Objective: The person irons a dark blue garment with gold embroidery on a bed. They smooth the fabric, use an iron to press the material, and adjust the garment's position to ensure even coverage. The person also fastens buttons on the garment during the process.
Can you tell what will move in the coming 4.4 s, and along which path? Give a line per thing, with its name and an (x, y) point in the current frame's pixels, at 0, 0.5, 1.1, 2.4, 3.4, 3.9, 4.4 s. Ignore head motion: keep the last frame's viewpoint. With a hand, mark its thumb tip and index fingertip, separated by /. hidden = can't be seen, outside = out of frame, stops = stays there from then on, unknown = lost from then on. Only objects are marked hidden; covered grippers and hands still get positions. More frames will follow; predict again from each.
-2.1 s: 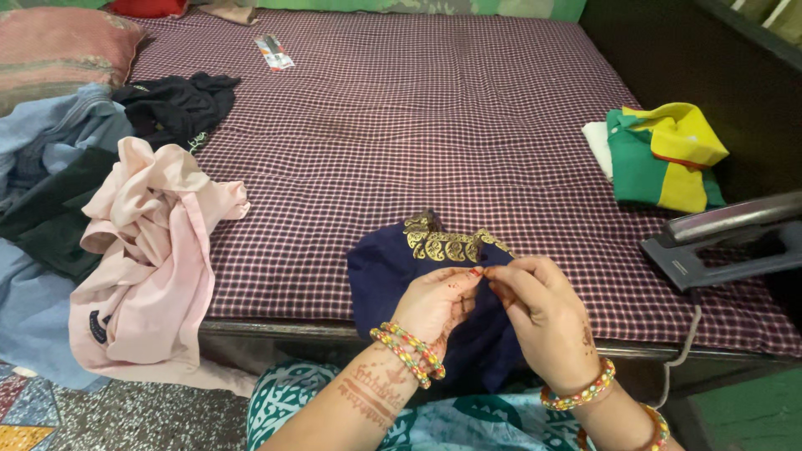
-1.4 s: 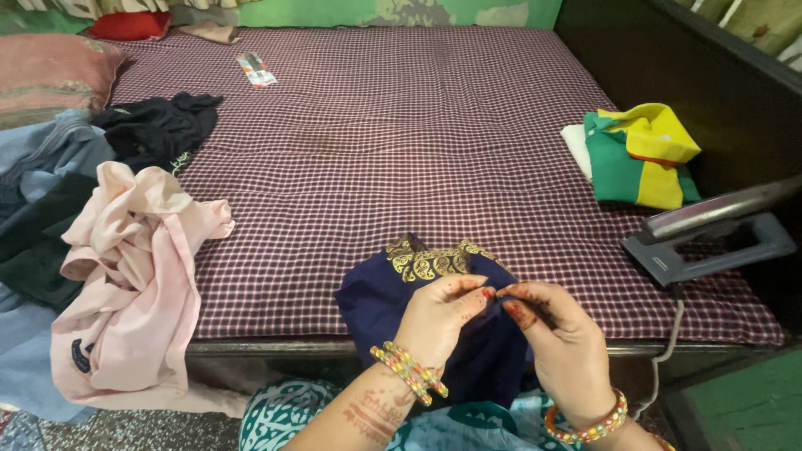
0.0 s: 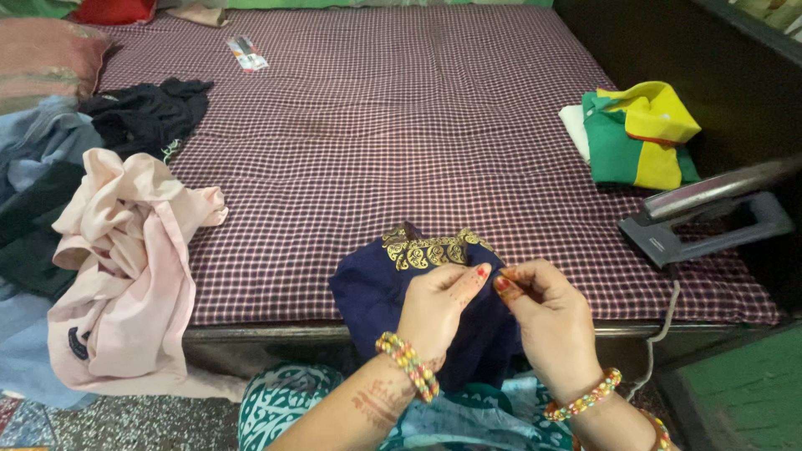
navy blouse with gold embroidery: (420, 276) (414, 280) (417, 281) (459, 264) (458, 289) (458, 294) (435, 271)
left hand: (485, 273)/(488, 283) (481, 270)/(483, 271) (472, 277)/(475, 280) (361, 181)/(366, 194) (449, 335)/(430, 315) (371, 283)/(359, 283) (361, 215)/(319, 184)
right hand: (503, 284)/(504, 280) (496, 283)/(500, 281) (484, 299)/(484, 292) (593, 232)/(579, 217) (488, 305)/(491, 298) (496, 330)/(503, 309) (522, 238)/(525, 221)

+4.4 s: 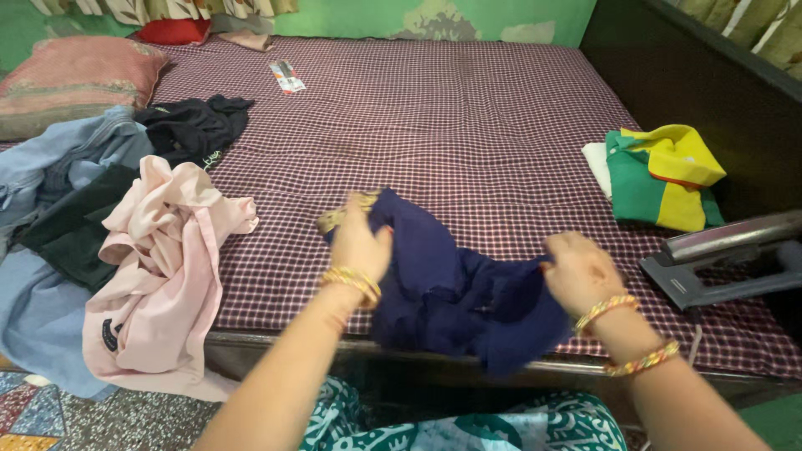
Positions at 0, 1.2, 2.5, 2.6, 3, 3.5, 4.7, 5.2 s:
navy blouse with gold embroidery: (454, 291) (464, 282) (476, 318) (478, 328) (482, 332) (490, 329) (490, 332) (490, 336)
left hand: (386, 231)/(349, 198) (400, 275)/(419, 250) (460, 272)/(461, 262) (462, 273)/(465, 260) (479, 276)/(484, 258) (511, 281)/(514, 273) (501, 287)/(506, 271) (506, 294)/(506, 279)
right hand: (543, 265)/(547, 249) (461, 318)/(448, 302) (497, 293)/(509, 289) (510, 289)/(519, 283) (528, 297)/(516, 284) (539, 288)/(541, 276) (524, 302)/(523, 285) (520, 309)/(527, 303)

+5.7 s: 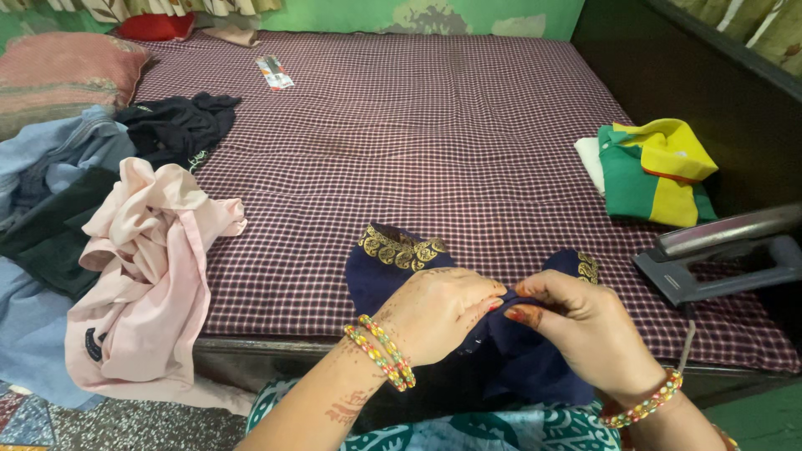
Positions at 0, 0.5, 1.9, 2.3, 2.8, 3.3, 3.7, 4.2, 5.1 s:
navy blouse with gold embroidery: (486, 341) (487, 343) (501, 261) (484, 235) (422, 50) (435, 275) stops
left hand: (498, 306)/(500, 296) (486, 315)/(496, 303) (300, 198)/(297, 182) (259, 149)/(277, 140) outside (303, 327)/(313, 306) (300, 327)/(293, 304) (412, 250)/(415, 242) (439, 251)/(434, 248)
right hand: (518, 313)/(513, 295) (524, 321)/(513, 311) (683, 209)/(664, 188) (668, 203)/(655, 176) (653, 81)/(655, 37) (576, 329)/(546, 299) (561, 323)/(543, 302) (478, 247)/(473, 243) (467, 258)/(468, 251)

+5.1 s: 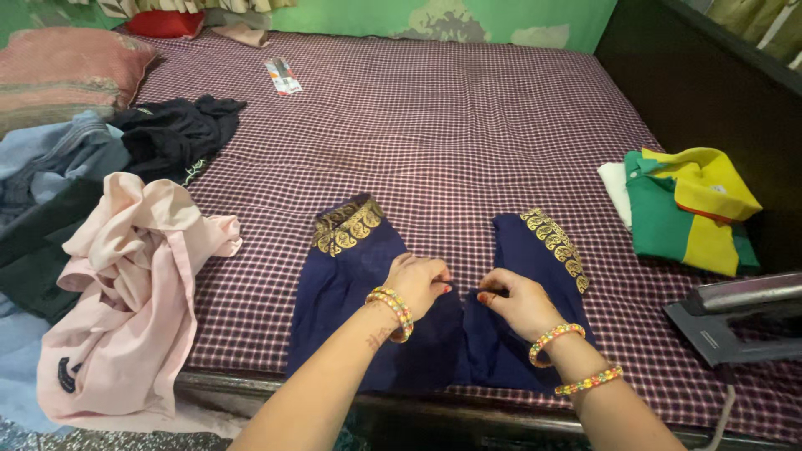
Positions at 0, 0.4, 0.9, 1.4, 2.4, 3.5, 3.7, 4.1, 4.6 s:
navy blouse with gold embroidery: (445, 319) (450, 344) (459, 366) (462, 369) (459, 371) (457, 357) (457, 350) (458, 347) (468, 349)
left hand: (449, 288)/(444, 283) (473, 325)/(472, 319) (490, 348)/(484, 340) (488, 346)/(482, 335) (478, 350)/(479, 341) (439, 359)/(443, 331) outside/(466, 424) (436, 432)/(450, 418) (453, 384)/(447, 365)
right hand: (480, 297)/(481, 289) (487, 313)/(483, 305) (513, 317)/(511, 303) (500, 334)/(490, 322) (505, 353)/(487, 342) (542, 368)/(537, 358) (546, 408)/(541, 393) (527, 437)/(518, 383) (534, 390)/(520, 354)

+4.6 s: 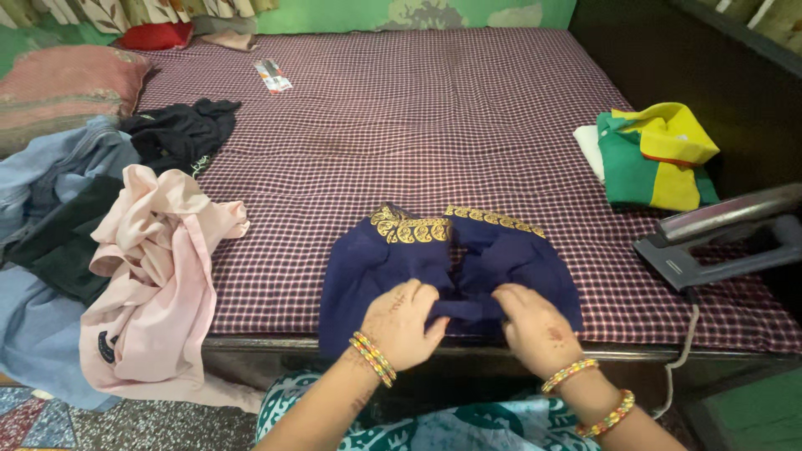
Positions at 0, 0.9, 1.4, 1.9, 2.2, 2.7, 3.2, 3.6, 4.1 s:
navy blouse with gold embroidery: (449, 286) (460, 214) (488, 170) (477, 158) (450, 47) (434, 244) (439, 253) (433, 256) (444, 251)
left hand: (438, 317)/(431, 301) (295, 181)/(298, 160) (239, 110)/(269, 98) (262, 74)/(285, 80) (211, 17)/outside (312, 298)/(301, 269) (310, 306)/(311, 287) (351, 313)/(343, 278) (447, 278)/(429, 271)
right hand: (511, 319)/(497, 290) (657, 202)/(642, 180) (739, 102)/(704, 84) (676, 94)/(647, 86) (681, 33)/outside (570, 301)/(546, 269) (587, 311)/(547, 284) (539, 302)/(518, 276) (457, 293)/(453, 263)

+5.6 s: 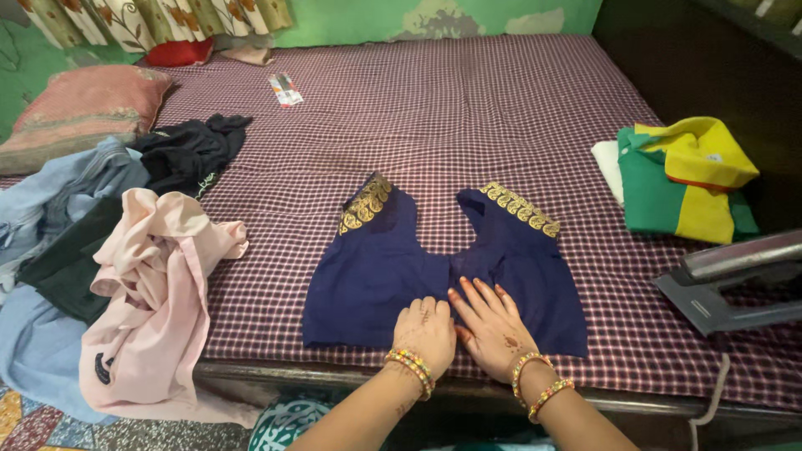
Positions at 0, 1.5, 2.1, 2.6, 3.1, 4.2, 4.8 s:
navy blouse with gold embroidery: (446, 278) (428, 279) stops
grey clothes iron: (736, 284) (736, 284) (669, 244) (459, 300) (458, 303) (479, 292) (497, 282)
left hand: (451, 322)/(442, 314) (430, 315)/(414, 277) (429, 318)/(409, 280) stops
right hand: (458, 329)/(453, 290) (752, 307)/(786, 324) (705, 240)/(732, 240) (487, 287)/(510, 281) (489, 286)/(510, 278) (529, 277)/(554, 276) (536, 256)/(555, 257)

